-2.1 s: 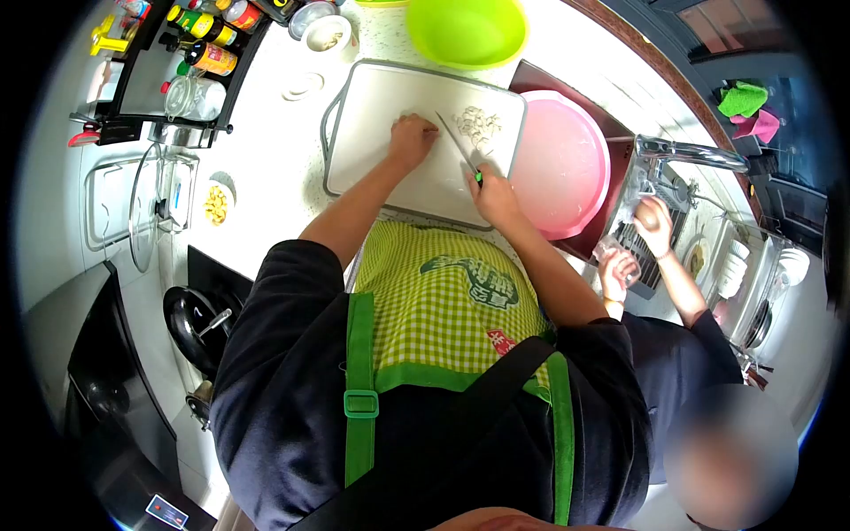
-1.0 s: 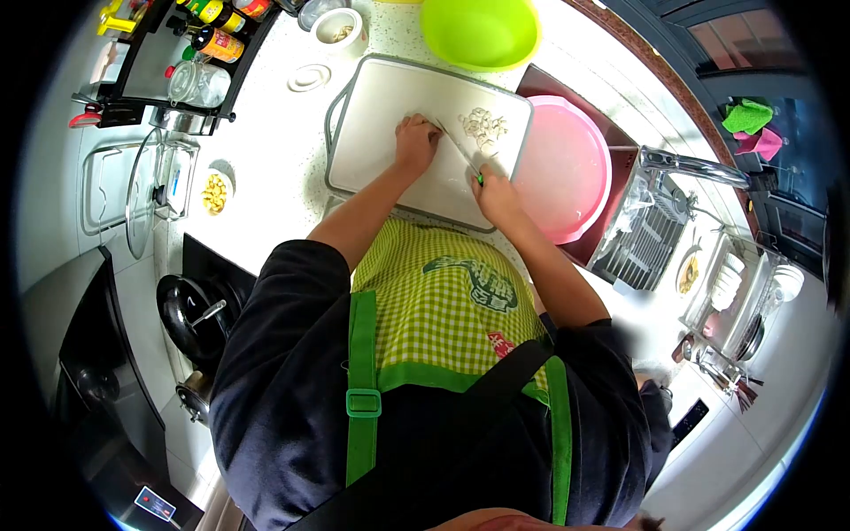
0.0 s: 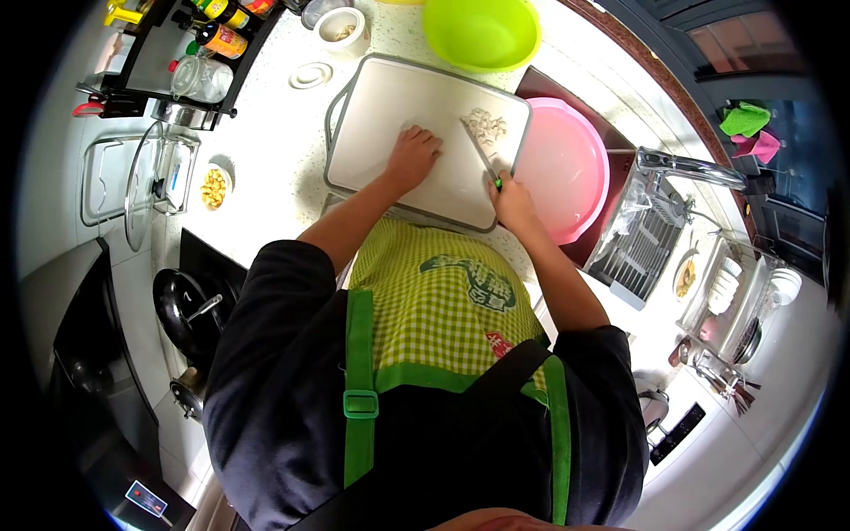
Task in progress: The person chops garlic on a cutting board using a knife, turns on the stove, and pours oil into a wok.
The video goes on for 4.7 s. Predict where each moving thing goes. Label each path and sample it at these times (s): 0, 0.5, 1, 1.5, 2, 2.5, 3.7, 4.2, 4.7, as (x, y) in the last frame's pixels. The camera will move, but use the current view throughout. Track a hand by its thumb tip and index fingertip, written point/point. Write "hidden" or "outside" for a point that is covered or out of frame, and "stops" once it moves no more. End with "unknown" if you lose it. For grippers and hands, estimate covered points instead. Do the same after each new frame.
kitchen knife with green and black handle: (483, 157) (474, 164) (471, 167) (461, 157) (477, 167) (469, 164) (462, 160) (463, 162) (480, 170)
left hand: (437, 154)/(439, 146) (446, 145)/(445, 142) (442, 145)/(444, 143) (442, 146)/(445, 144) (447, 147)/(447, 143) (438, 147)/(438, 143) (436, 146)/(439, 144) (435, 145)/(439, 144) (447, 138)/(443, 134)
right hand: (490, 182)/(499, 181) (482, 192)/(492, 189) (480, 192)/(491, 190) (469, 179)/(479, 177) (485, 193)/(494, 192) (477, 190)/(486, 187) (470, 182)/(479, 179) (473, 188)/(484, 185) (486, 197)/(494, 193)

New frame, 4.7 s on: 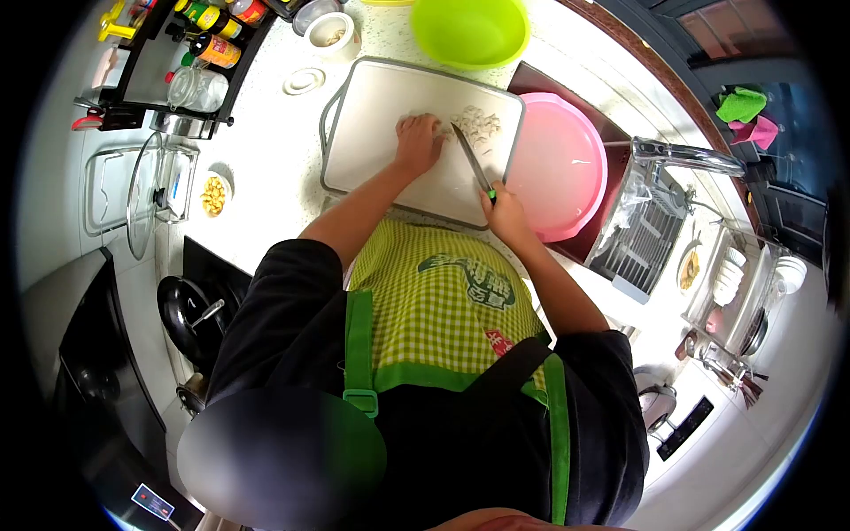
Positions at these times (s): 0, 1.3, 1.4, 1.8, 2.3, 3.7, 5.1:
kitchen knife with green and black handle: (475, 167) (463, 161) (461, 160) (458, 155) (453, 155) (460, 163) (461, 165)
right hand: (482, 194)/(490, 190) (473, 187)/(483, 186) (472, 187)/(482, 186) (468, 181)/(478, 179) (463, 176)/(475, 175) (472, 191)/(482, 191) (470, 191)/(481, 190)

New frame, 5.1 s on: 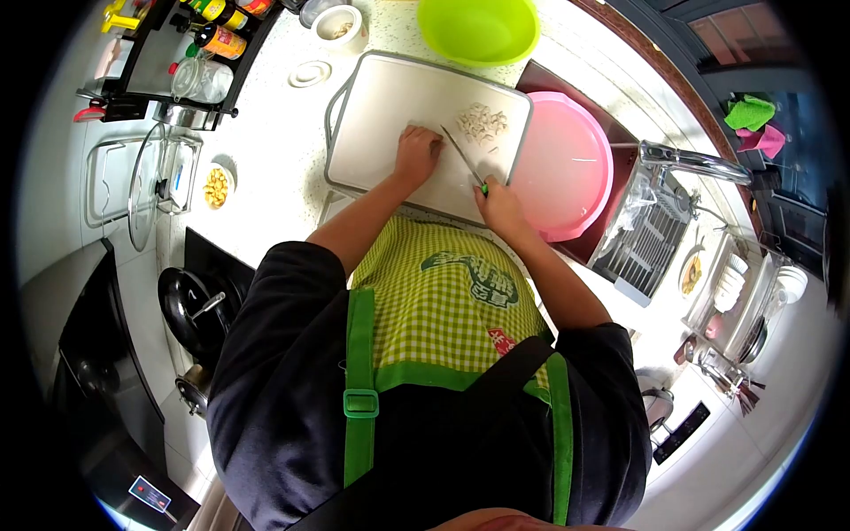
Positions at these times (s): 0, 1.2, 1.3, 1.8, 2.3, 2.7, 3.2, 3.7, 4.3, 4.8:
left hand: (438, 144)/(438, 140) (433, 145)/(438, 144) (433, 146)/(437, 143) (432, 145)/(437, 143) (432, 143)/(436, 142) (444, 137)/(441, 126) (435, 140)/(436, 132) (421, 142)/(414, 140) (429, 147)/(427, 147) (426, 149)/(429, 148)
right hand: (475, 189)/(486, 188) (470, 177)/(479, 175) (472, 178)/(481, 176) (472, 186)/(484, 185) (468, 178)/(477, 175) (492, 189)/(497, 174) (506, 191)/(506, 175) (476, 196)/(489, 195) (471, 189)/(482, 185) (467, 181)/(476, 177)

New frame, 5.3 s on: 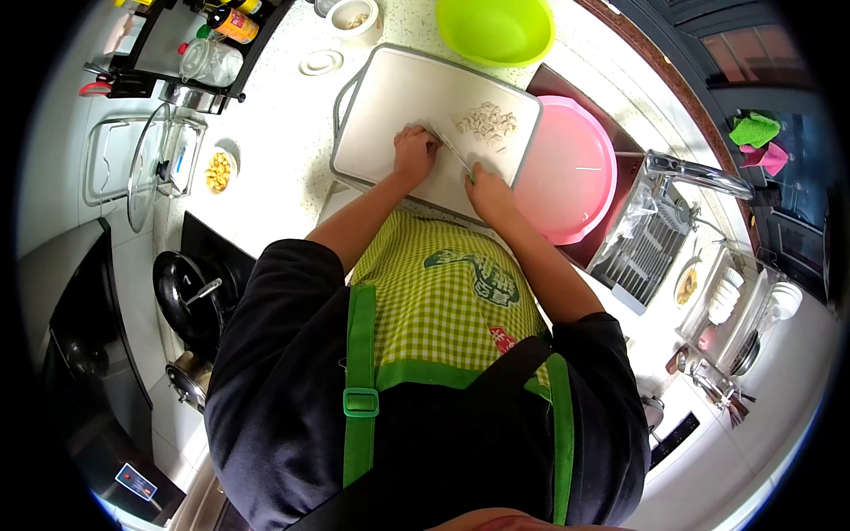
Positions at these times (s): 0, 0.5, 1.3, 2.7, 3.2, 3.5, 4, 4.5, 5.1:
kitchen knife with green and black handle: (457, 154) (460, 161) (479, 161) (525, 162) (553, 142) (520, 137) (455, 95) (447, 62) (387, 85)
pile of chopped garlic: (487, 122) (487, 122) (487, 122) (487, 122) (487, 122) (483, 122) (438, 162) stops
left hand: (433, 145)/(438, 144) (436, 144)/(437, 144) (436, 143)/(438, 140) (442, 120)/(430, 98) (448, 129)/(438, 105) (445, 145)/(437, 120) (410, 181)/(402, 157) (369, 287)/(362, 281) (304, 293)/(300, 287)
right hand: (468, 179)/(476, 173) (469, 182)/(479, 180) (479, 183)/(491, 180) (520, 192)/(520, 170) (533, 167)/(535, 161) (500, 165)/(510, 157) (481, 114)/(478, 93) (470, 76)/(463, 57) (278, 297)/(279, 289)

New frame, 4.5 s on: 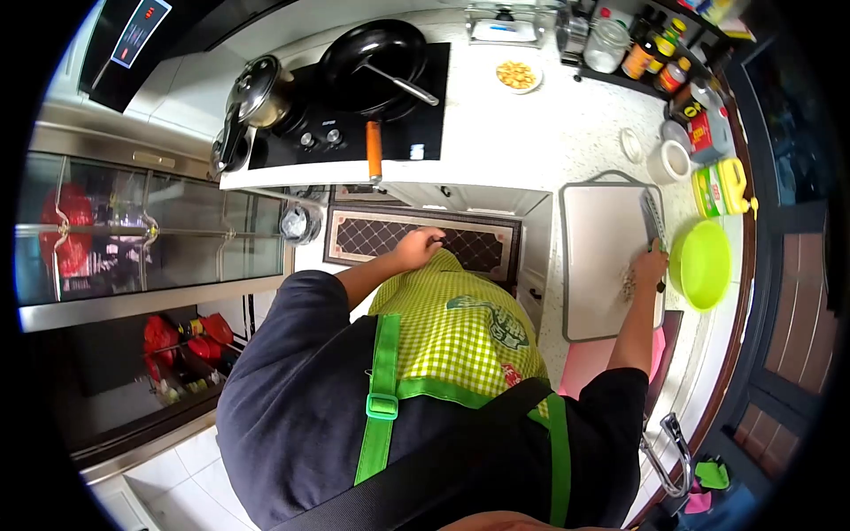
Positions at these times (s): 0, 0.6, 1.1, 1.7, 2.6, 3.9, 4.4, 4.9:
kitchen knife with green and black handle: (653, 230) (681, 215) stops
round silver stove knob: (333, 137) (333, 137) (422, 129) (430, 125) (426, 126) (414, 122) stops
black wok with orange handle: (375, 66) (375, 66) (375, 66) (375, 66) (375, 66) (465, 55) stops
left hand: (440, 244)/(442, 235) (422, 186)/(426, 180) (401, 245)/(401, 240) (405, 238)/(405, 231) (396, 246)/(395, 240) (419, 221)/(421, 213) (438, 209)/(440, 205) (426, 139)/(411, 122)
right hand: (644, 251)/(655, 238) (415, 162)/(420, 160) (427, 147)/(435, 146) (448, 144)/(439, 130) (431, 137)/(432, 133) (500, 151)/(504, 166) (487, 155)/(491, 172) (478, 154)/(480, 172)

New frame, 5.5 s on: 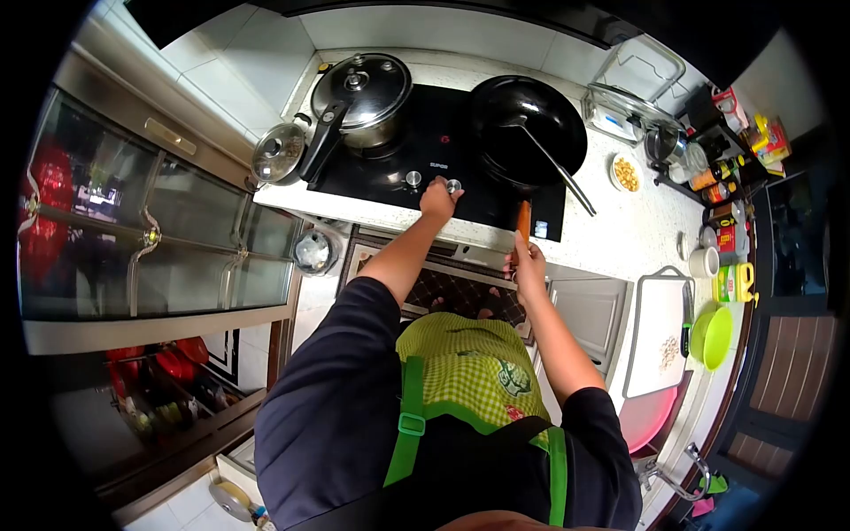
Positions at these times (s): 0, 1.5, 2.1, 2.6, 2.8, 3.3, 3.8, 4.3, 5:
left hand: (463, 193)/(444, 183) (345, 388)/(353, 379) (303, 394)/(312, 385) (311, 392)/(320, 385) (315, 390)/(324, 385) (319, 389)/(327, 381) (313, 386)/(322, 380) (313, 392)/(321, 384) (311, 394)/(320, 388)
right hand: (518, 235)/(514, 245) (392, 359)/(389, 358) (331, 374)/(332, 373) (340, 376)/(339, 377) (344, 374)/(343, 375) (340, 373)/(340, 374) (337, 376)/(337, 377) (338, 381)/(337, 381) (346, 385)/(346, 384)

